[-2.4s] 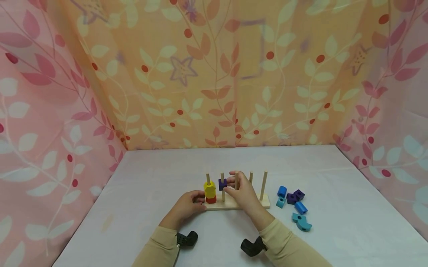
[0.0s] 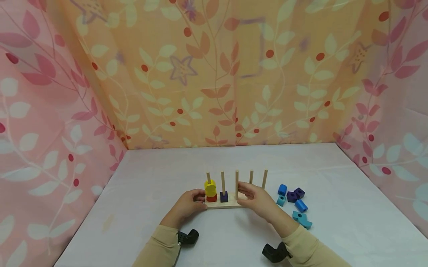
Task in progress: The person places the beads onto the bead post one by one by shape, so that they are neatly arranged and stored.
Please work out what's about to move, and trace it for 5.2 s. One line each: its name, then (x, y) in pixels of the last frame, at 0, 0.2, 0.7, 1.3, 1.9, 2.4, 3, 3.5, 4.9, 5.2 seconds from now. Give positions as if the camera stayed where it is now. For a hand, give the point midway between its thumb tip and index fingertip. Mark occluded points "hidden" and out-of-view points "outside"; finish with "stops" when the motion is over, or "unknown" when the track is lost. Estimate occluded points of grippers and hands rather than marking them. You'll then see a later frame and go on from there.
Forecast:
purple square bead: (299, 194) (299, 194) (299, 194) (299, 194) (300, 194) (301, 195) (289, 174) (266, 158) (222, 167) (222, 168)
right hand: (236, 192) (243, 193) (275, 188) (299, 186) (298, 197) (300, 198) (288, 176) (266, 159) (220, 167) (220, 168)

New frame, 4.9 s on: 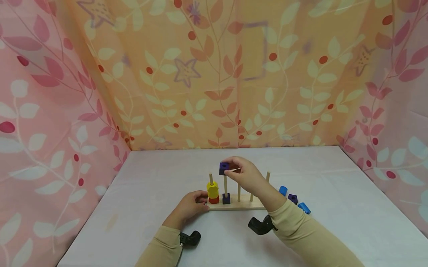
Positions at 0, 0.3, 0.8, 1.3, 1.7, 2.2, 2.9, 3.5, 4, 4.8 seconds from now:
purple square bead: (225, 168) (225, 170) (225, 176) (225, 184) (226, 191) stops
right hand: (222, 168) (223, 170) (227, 174) (227, 184) (227, 191) (227, 195) (231, 191) (243, 195) (271, 192) (292, 197)

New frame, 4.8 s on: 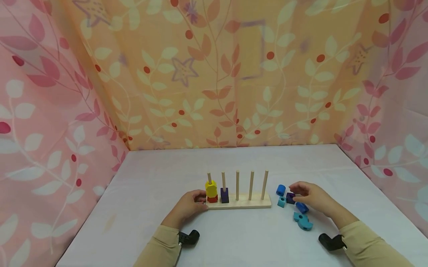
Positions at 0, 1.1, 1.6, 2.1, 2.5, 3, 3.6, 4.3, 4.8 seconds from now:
purple square bead: (290, 198) (290, 189) (279, 161) (254, 160) (234, 165) (224, 169) (223, 173) (224, 185) (224, 188)
right hand: (290, 195) (289, 189) (280, 162) (254, 160) (234, 165) (224, 168) (224, 170) (227, 181) (226, 187)

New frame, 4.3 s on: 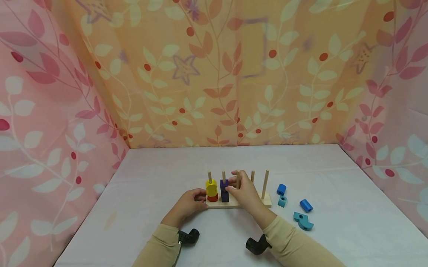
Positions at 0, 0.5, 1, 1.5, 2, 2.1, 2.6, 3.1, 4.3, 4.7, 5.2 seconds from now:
blue cylinder bead: (306, 205) (306, 205) (306, 205) (306, 205) (306, 205) (306, 205) (306, 205) (305, 207) (281, 167) (259, 159) (242, 162)
right hand: (228, 181) (226, 187) (229, 184) (243, 187) (265, 187) (272, 186) (304, 190) (303, 203) (278, 168) (256, 160) (238, 163)

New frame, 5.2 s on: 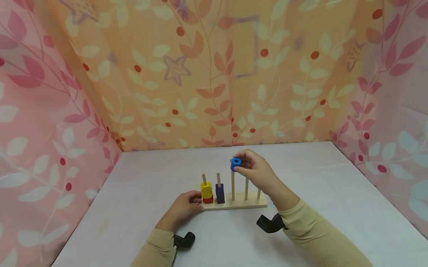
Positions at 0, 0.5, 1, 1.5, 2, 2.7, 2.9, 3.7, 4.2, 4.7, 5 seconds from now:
blue cylinder bead: (236, 164) (235, 167) (234, 170) (233, 180) (234, 188) (234, 194) stops
right hand: (233, 164) (231, 167) (232, 169) (234, 177) (233, 189) (234, 196) (234, 196) (245, 189) (264, 189) (277, 180) (277, 185)

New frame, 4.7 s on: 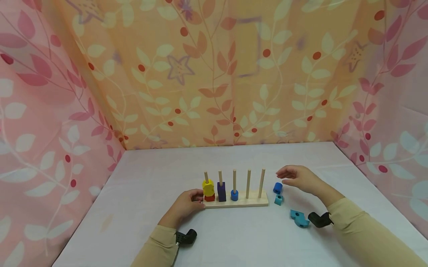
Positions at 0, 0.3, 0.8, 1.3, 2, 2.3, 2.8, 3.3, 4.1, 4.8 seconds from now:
blue cylinder bead: (278, 188) (278, 188) (279, 191) (280, 181) (271, 158) (264, 154) (245, 158) (237, 166) (234, 176) (234, 186)
right hand: (279, 179) (278, 184) (278, 192) (277, 182) (269, 158) (262, 154) (243, 158) (235, 166) (237, 171) (236, 187)

